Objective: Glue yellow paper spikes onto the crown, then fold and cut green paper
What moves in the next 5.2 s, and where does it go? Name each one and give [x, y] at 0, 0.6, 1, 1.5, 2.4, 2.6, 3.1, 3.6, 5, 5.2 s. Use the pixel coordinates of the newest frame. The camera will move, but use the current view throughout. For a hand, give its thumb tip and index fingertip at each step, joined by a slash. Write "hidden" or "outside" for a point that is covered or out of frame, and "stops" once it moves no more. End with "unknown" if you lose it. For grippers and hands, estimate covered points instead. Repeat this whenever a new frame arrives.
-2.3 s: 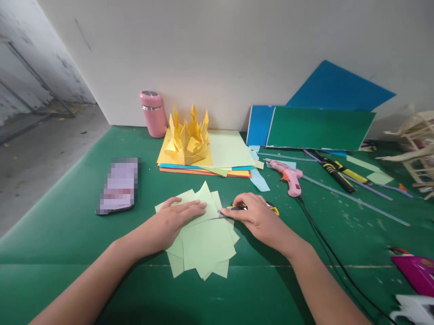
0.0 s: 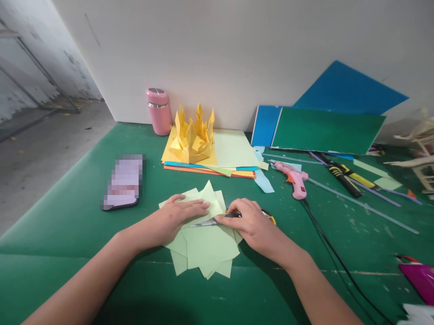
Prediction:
yellow utility knife: [236, 218] [231, 220] [227, 224] [244, 193] [253, 203] stops
folded green paper triangle: [207, 202] [207, 202] [207, 202] [207, 202] [207, 206] [229, 182] [233, 173] [238, 172] stops
small green paper strip: hidden hidden hidden hidden [181, 207] [175, 199] [163, 179] [161, 186] stops
green paper square: [210, 242] [210, 242] [210, 242] [210, 242] [210, 242] [210, 242] [210, 242] [210, 242] [209, 221] [211, 235]
stack of green paper sheets: [203, 247] [203, 247] [203, 247] [203, 247] [203, 247] [203, 247] [203, 247] [203, 247] [204, 247] [208, 255]
left hand: [172, 219]/[212, 212] [176, 217]/[212, 211] [182, 215]/[211, 211] [198, 233]/[210, 208] [196, 205]/[195, 192] [177, 189]/[172, 178] [157, 184]/[169, 174] [190, 203]/[190, 190] [200, 204]/[191, 210] [205, 211]/[197, 217]
right hand: [236, 220]/[212, 220] [232, 221]/[207, 220] [234, 225]/[207, 225] [251, 199]/[238, 189] [228, 207]/[223, 213] [242, 194]/[241, 183] [239, 197]/[242, 172] [244, 187]/[257, 164] [214, 227]/[210, 211] [207, 230]/[210, 221]

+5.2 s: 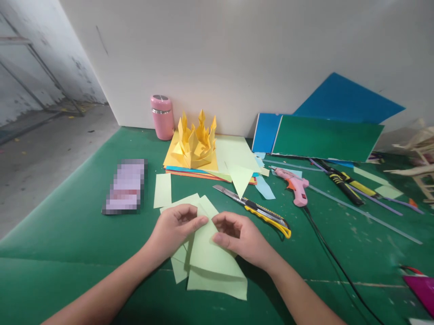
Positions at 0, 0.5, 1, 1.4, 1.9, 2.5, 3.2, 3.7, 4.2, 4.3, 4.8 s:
green paper square: [213, 242] [216, 237] [218, 238] [219, 236] [220, 235] [219, 236] [220, 239] [218, 241] [216, 237] [211, 228] [205, 233]
stack of green paper sheets: [209, 263] [205, 257] [207, 259] [208, 257] [208, 258] [208, 257] [208, 259] [208, 261] [208, 260] [205, 257] [203, 255]
left hand: [207, 217]/[198, 223] [211, 225]/[203, 205] [215, 235]/[207, 211] [213, 235]/[207, 212] [213, 236]/[208, 213] [212, 235]/[205, 218] [206, 237]/[223, 227] [201, 238]/[223, 226] [204, 232]/[218, 222] [201, 225]/[211, 215] [198, 220]/[204, 211]
right hand: [209, 236]/[211, 227] [213, 222]/[217, 229] [216, 220]/[216, 221] [219, 216]/[219, 217] [220, 216]/[221, 217] [219, 216]/[223, 219] [222, 212]/[226, 221] [224, 210]/[226, 218] [220, 213]/[223, 211] [219, 217]/[223, 202] [209, 232]/[197, 228]

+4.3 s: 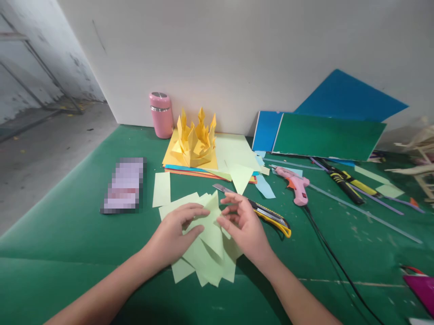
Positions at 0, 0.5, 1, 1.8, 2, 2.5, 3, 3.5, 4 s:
green paper square: [210, 227] [204, 233] [201, 235] [201, 235] [201, 235] [201, 235] [201, 235] [201, 235] [201, 225]
left hand: [200, 224]/[210, 215] [197, 220]/[203, 210] [192, 245]/[198, 208] stops
right hand: [218, 216]/[222, 201] [208, 231]/[196, 227] [206, 233]/[191, 224] [205, 234]/[191, 226] [205, 234]/[191, 226] [204, 234]/[191, 226] [204, 235]/[190, 227] [203, 234]/[191, 225] [207, 213]/[199, 202]

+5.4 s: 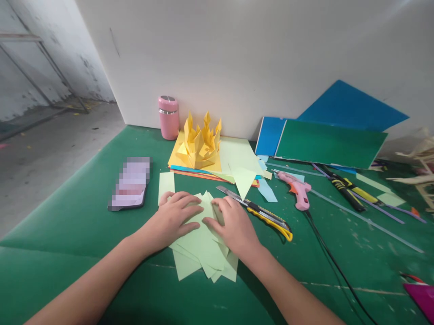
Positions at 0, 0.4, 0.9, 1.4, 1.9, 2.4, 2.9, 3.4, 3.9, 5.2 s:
green paper square: [205, 224] [203, 219] [202, 221] [209, 240] stops
stack of green paper sheets: [204, 253] [204, 253] [204, 253] [206, 267] [205, 269] [204, 269] [203, 269] [203, 269] [204, 267] [205, 266]
left hand: [199, 223]/[203, 213] [197, 224]/[202, 192] [198, 208]/[197, 193] [209, 219]/[203, 225] [209, 219]/[203, 223] [208, 218]/[204, 222] [207, 220]/[204, 224] stops
right hand: [207, 216]/[210, 206] [207, 218]/[209, 198] [207, 213]/[204, 202] [201, 212]/[208, 214] [206, 209]/[209, 212] [213, 204]/[214, 208] [213, 203]/[215, 208] [213, 205]/[215, 208] stops

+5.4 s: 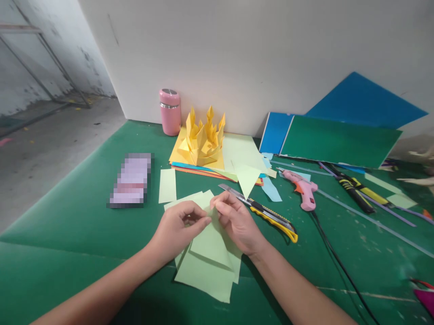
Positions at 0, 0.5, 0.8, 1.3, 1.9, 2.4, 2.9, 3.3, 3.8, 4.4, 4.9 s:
green paper square: [210, 240] [210, 240] [206, 227] [206, 214] [202, 223] [202, 226] [202, 224] [207, 217] [207, 224] [214, 220] [203, 232]
stack of green paper sheets: [206, 267] [206, 267] [206, 258] [206, 249] [206, 253] stops
left hand: [209, 218]/[204, 225] [208, 218]/[204, 225] [204, 209]/[199, 209] [198, 208]/[203, 208] [193, 205]/[200, 210] [194, 205]/[201, 207] [189, 208]/[196, 207] [189, 206]/[196, 207] [195, 208]/[199, 206] [197, 203]/[204, 205] [191, 211]/[206, 218]
right hand: [216, 203]/[219, 209] [216, 203]/[217, 209] [204, 212]/[209, 202] [209, 207]/[210, 207] [200, 220]/[193, 222] [201, 222]/[196, 200] [204, 226]/[204, 213] [218, 244]/[225, 243] [223, 244]/[230, 256] [221, 234]/[228, 207] [231, 226]/[218, 235]

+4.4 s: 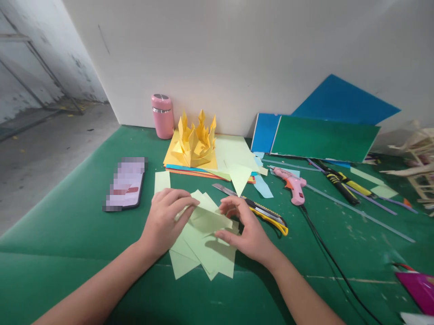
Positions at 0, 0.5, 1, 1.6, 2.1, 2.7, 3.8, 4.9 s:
green paper square: [207, 218] [197, 230] [196, 230] [194, 225] [198, 221] stops
left hand: [191, 203]/[197, 205] [185, 211]/[200, 217] [189, 220]/[200, 222] [185, 220]/[197, 220] [195, 220]/[198, 213] [193, 218]/[203, 223] stops
right hand: [214, 231]/[220, 205] [224, 223]/[211, 232] [213, 236]/[210, 235] [213, 228]/[211, 236] [209, 216]/[211, 223] [210, 217]/[212, 221] [227, 224]/[210, 230] [209, 234]/[196, 238]

